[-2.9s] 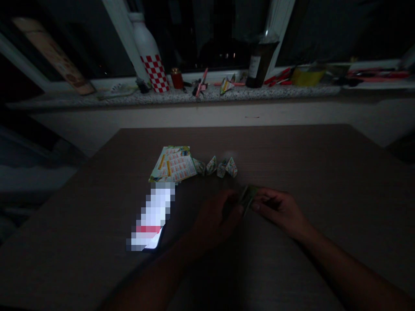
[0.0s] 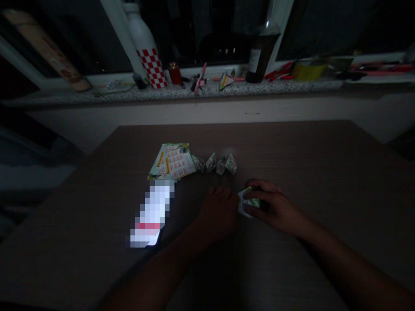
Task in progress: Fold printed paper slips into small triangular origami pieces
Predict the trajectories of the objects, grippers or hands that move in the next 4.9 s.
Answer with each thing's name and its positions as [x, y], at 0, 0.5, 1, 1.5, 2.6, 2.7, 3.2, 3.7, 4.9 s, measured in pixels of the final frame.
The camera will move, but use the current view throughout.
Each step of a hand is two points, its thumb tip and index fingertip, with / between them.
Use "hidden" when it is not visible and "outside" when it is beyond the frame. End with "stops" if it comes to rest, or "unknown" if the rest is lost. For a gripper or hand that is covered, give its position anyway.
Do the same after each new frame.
left hand: [237, 207]/[236, 205] [239, 203]/[234, 204] [237, 203]/[235, 203] [237, 203]/[235, 202] [237, 204]/[236, 203] [237, 204]/[236, 202] [238, 204]/[235, 202] [246, 214]/[233, 203] [225, 212]/[232, 203]
right hand: [249, 209]/[243, 199] [248, 212]/[243, 200] [248, 213]/[243, 200] [250, 213]/[243, 198] [245, 205]/[239, 203] [244, 203]/[240, 203] [251, 214]/[238, 204] [251, 215]/[238, 204] [252, 218]/[237, 204]

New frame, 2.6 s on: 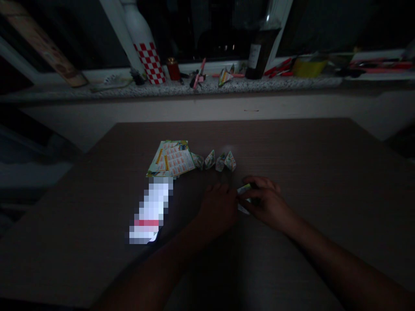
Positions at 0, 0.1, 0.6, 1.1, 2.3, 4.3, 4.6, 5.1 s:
left hand: [236, 200]/[235, 199] [236, 201]/[235, 199] [237, 200]/[234, 199] [244, 210]/[232, 200] [224, 208]/[231, 200] [248, 207]/[244, 209] [246, 206]/[242, 209] [244, 205]/[240, 208]
right hand: [243, 201]/[238, 200] [243, 200]/[239, 199] [250, 211]/[237, 201] [250, 211]/[237, 200] [251, 214]/[236, 200] [249, 211]/[252, 214] [251, 210]/[252, 215] [253, 210]/[255, 215]

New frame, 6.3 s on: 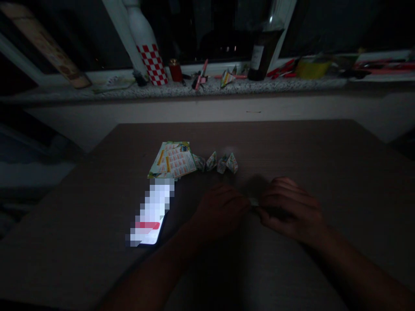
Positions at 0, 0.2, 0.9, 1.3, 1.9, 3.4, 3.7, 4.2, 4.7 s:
green and white printed paper slip: [254, 202] [252, 201] [250, 204] [249, 211] [252, 200] stops
left hand: [249, 208]/[250, 206] [246, 207]/[247, 206] [240, 200]/[238, 191] [241, 202]/[237, 194] [239, 198]/[237, 194] [243, 201]/[247, 197] [243, 202]/[248, 197] stops
right hand: [260, 208]/[262, 210] [259, 206]/[258, 206] [261, 200]/[264, 200] [261, 212]/[253, 207] [260, 205]/[260, 209] [256, 202]/[264, 213] stops

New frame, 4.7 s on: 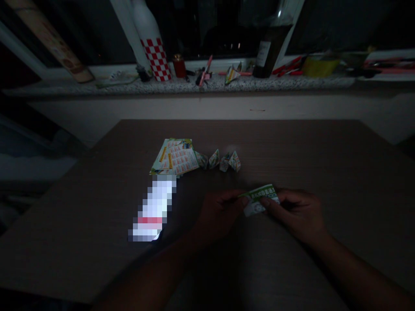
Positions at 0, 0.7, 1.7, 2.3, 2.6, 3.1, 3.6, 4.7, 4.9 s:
green and white printed paper slip: [259, 200] [258, 200] [250, 188] [251, 190] [253, 194] [257, 198] [257, 199] [250, 203] [251, 202]
left hand: [248, 200]/[253, 198] [248, 200]/[253, 198] [246, 195]/[246, 195] [247, 197]/[247, 200] [247, 200]/[248, 202] [249, 203]/[249, 206] [250, 205]/[250, 208] [241, 203]/[238, 206] [240, 202]/[241, 204]
right hand: [261, 201]/[266, 210] [261, 201]/[267, 211] [252, 206]/[250, 201] [257, 199]/[258, 209] [260, 199]/[258, 208] [264, 196]/[263, 210] [267, 193]/[268, 209] [270, 203]/[263, 198] [270, 205]/[263, 201]

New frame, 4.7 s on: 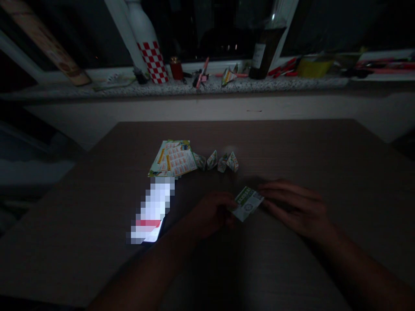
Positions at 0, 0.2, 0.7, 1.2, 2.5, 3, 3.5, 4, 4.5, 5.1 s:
green and white printed paper slip: [247, 203] [248, 202] [251, 202] hidden [246, 195] [250, 200] [254, 205] [256, 204] [251, 201] [257, 203]
left hand: [238, 204]/[235, 206] [238, 203]/[239, 205] [248, 209]/[248, 206] [249, 207]/[247, 209] [230, 193]/[228, 195] [247, 205]/[248, 197] [250, 211]/[249, 209] [250, 214]/[251, 214] [247, 206]/[246, 206] [247, 207]/[246, 209]
right hand: [266, 203]/[260, 198] [266, 204]/[260, 201] [260, 208]/[257, 207] [257, 211]/[253, 214] [266, 205]/[262, 206] [262, 207]/[260, 206] [258, 208]/[258, 209] [266, 199]/[267, 202] [262, 200]/[262, 202] [255, 204]/[256, 204]

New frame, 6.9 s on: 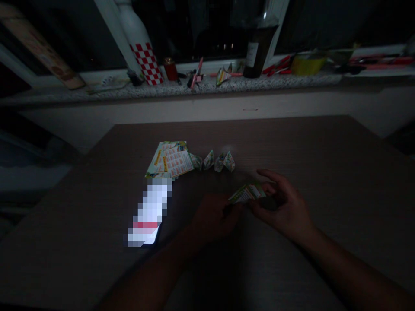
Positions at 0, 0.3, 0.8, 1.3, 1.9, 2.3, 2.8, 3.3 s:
green and white printed paper slip: [247, 193] [253, 195] [237, 187] [240, 195] [245, 201] [245, 195] [247, 202] [249, 205]
left hand: [240, 206]/[237, 215] [242, 210]/[243, 213] [235, 201]/[231, 215] [232, 195]/[228, 199] [242, 206]/[242, 208] [235, 206]/[235, 210] [238, 203]/[241, 202] [240, 200]/[239, 192]
right hand: [252, 203]/[256, 174] [248, 205]/[252, 174] [262, 191]/[265, 172] [253, 202]/[249, 201] [249, 205]/[247, 203] [266, 187]/[269, 190] [250, 201]/[249, 200] [254, 192]/[252, 202]

